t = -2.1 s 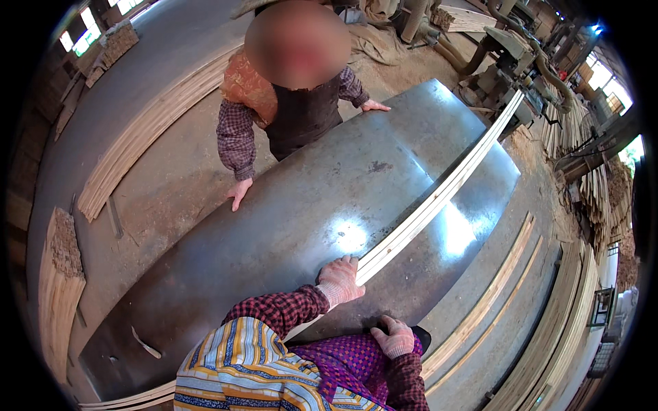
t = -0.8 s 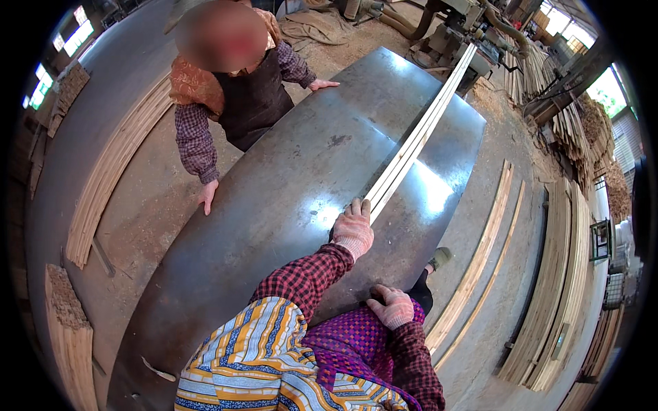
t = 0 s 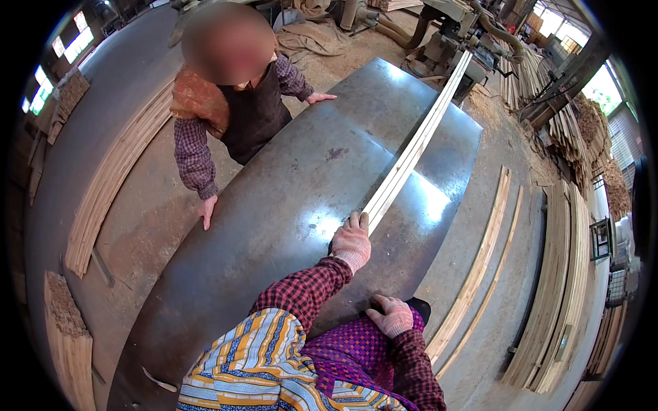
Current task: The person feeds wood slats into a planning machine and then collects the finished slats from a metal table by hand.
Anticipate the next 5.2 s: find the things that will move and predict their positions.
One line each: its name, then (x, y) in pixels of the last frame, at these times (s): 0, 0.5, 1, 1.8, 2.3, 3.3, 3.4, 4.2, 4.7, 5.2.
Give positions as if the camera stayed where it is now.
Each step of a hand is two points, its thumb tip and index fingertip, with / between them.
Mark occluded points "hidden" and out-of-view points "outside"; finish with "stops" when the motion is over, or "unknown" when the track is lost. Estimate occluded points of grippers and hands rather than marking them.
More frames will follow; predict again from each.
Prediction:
bundle of long pale wood slats: (392, 187) (391, 187) (394, 188) (406, 186) (404, 186) (392, 207) (390, 209) (381, 208) (381, 207) (384, 203)
left hand: (361, 235)/(360, 213) (362, 238)/(360, 214) (363, 237)/(365, 215) (383, 232)/(381, 211) (381, 229)/(382, 210) (371, 270)/(348, 235) (361, 276)/(344, 244) (346, 275)/(334, 254) (354, 264)/(340, 245) (364, 252)/(349, 236)

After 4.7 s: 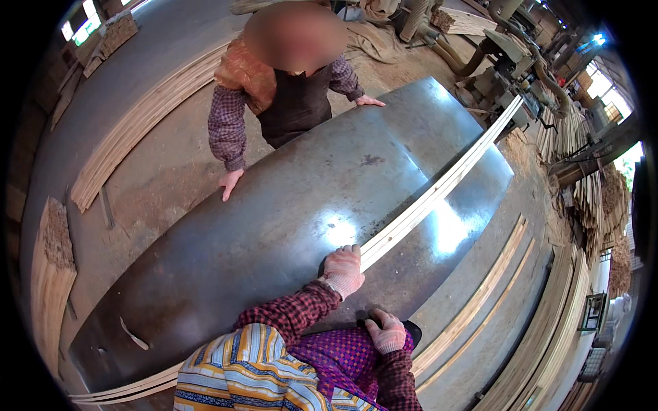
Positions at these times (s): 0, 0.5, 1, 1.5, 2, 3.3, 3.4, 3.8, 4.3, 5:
bundle of long pale wood slats: (402, 225) (406, 222) (407, 220) (411, 217) stops
left hand: (360, 274)/(352, 252) (374, 264)/(363, 245) stops

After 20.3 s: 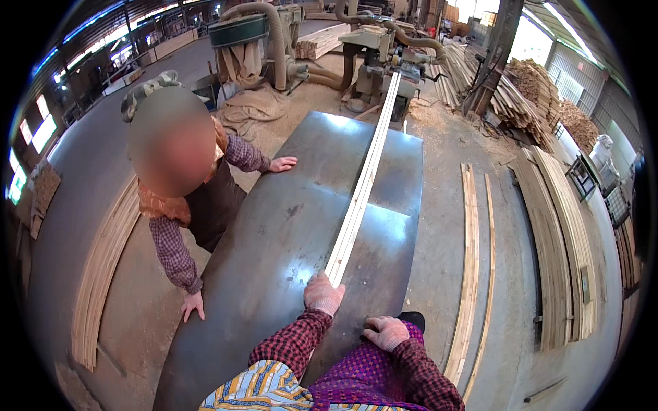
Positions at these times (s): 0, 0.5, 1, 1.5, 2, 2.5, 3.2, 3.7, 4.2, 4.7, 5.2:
bundle of long pale wood slats: (349, 232) (350, 228) (348, 232) (348, 232) (348, 233) (347, 235) (348, 236) (348, 235) (348, 236) (346, 235) (357, 254)
left hand: (342, 285)/(322, 277) (343, 285)/(323, 277) (344, 284)/(324, 276) (344, 285)/(325, 277) (343, 285)/(324, 277) (344, 285)/(324, 277) (345, 284)/(327, 276) (345, 284)/(326, 276) (344, 285)/(325, 276) (342, 287)/(323, 277) (347, 310)/(330, 299)

